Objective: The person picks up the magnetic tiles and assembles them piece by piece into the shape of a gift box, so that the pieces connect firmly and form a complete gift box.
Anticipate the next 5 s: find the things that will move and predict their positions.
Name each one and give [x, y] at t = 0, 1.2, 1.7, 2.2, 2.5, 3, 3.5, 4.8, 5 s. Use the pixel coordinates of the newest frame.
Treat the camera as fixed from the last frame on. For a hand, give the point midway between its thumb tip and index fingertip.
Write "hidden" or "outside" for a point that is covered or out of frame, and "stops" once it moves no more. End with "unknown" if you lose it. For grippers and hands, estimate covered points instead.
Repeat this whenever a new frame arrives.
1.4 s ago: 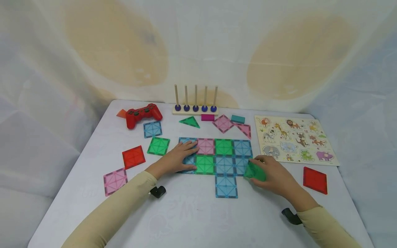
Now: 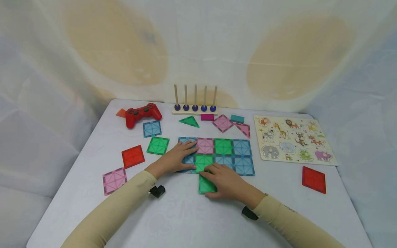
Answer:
magnetic tile assembly: [214, 157] [214, 157] [214, 157] [214, 157] [214, 157] [215, 159] [213, 163] [210, 170] [209, 171]
green square magnetic tile: [208, 183] [203, 185] [205, 184] [203, 184] [203, 184] [203, 185] [201, 191] [199, 198] [198, 201]
right hand: [203, 184] [198, 186] [209, 184] [206, 185] [208, 183] [228, 161] [228, 167] [232, 169] [232, 170]

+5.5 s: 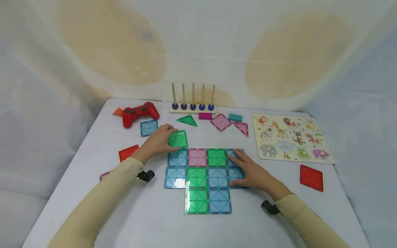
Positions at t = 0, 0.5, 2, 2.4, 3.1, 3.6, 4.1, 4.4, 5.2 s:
green square magnetic tile: [178, 139] [195, 139] stops
blue square magnetic tile: [149, 127] [149, 127] [152, 129] [150, 128] [155, 130] [191, 135] [212, 139] stops
left hand: [180, 140] [197, 140] [161, 131] [151, 129] [156, 131] [192, 136] [213, 139] [217, 139] [212, 142]

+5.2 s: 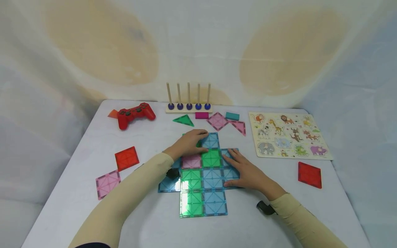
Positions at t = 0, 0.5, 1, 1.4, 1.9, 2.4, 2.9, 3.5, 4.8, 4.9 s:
magnetic tile assembly: [202, 170] [202, 170] [201, 167] [202, 166] [202, 166] [202, 166] [202, 166] [202, 165] [199, 161] [199, 161]
green square magnetic tile: [192, 204] [192, 204] [190, 199] [190, 199] [190, 199] [190, 199] [190, 199] [191, 195] [188, 187] [188, 186]
left hand: [209, 142] [207, 144] [196, 148] [192, 159] [190, 175] [192, 190] [193, 192] [192, 187] [188, 177] [188, 176]

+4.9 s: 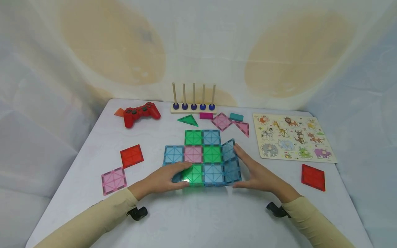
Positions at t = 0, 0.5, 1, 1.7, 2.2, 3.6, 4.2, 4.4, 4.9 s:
green square magnetic tile: [192, 185] [192, 184] [192, 183] [190, 183] [181, 172] [176, 157] stops
green square magnetic tile: [194, 137] [194, 137] [194, 137] [195, 137] [208, 136] [221, 143] stops
blue square magnetic tile: [212, 137] [212, 137] [212, 137] [213, 138] [225, 145] [232, 160] stops
right hand: [234, 166] [225, 168] [227, 161] [224, 147] [228, 160] [243, 153] [240, 153] stops

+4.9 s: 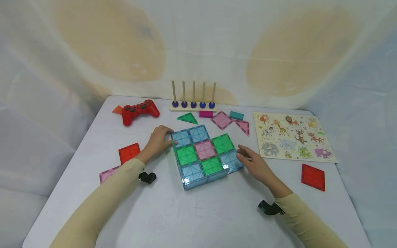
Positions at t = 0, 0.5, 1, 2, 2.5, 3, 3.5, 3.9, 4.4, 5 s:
magnetic tile assembly: [201, 156] [201, 156] [201, 157] [200, 158] [200, 158] [202, 149] stops
green square magnetic tile: [176, 154] [176, 153] [176, 154] [176, 154] [175, 154] [181, 138] [181, 137] [181, 137] hidden hidden
green square magnetic tile: [223, 144] [223, 142] [222, 141] [216, 142] [217, 142] [221, 137] stops
blue square magnetic tile: [231, 161] [232, 160] [231, 159] [223, 160] [224, 159] [224, 155] stops
left hand: [175, 137] [175, 133] [175, 131] [177, 142] [176, 143] [182, 129] stops
right hand: [238, 150] [239, 149] [236, 151] [226, 161] [225, 160] [225, 155] [223, 154] [224, 154] [228, 158] [266, 156]

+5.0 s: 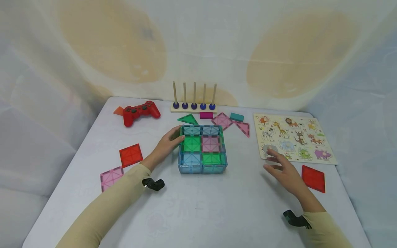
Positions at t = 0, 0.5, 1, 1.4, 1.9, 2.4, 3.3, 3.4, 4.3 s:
red square magnetic tile: [313, 178] [313, 178] [312, 178] [311, 176] [300, 168] [271, 152] [224, 131] [222, 131] [216, 131]
right hand: [266, 157] [307, 165] [312, 176] [309, 174] [303, 162] [276, 146] [229, 125] [227, 125] [221, 126]

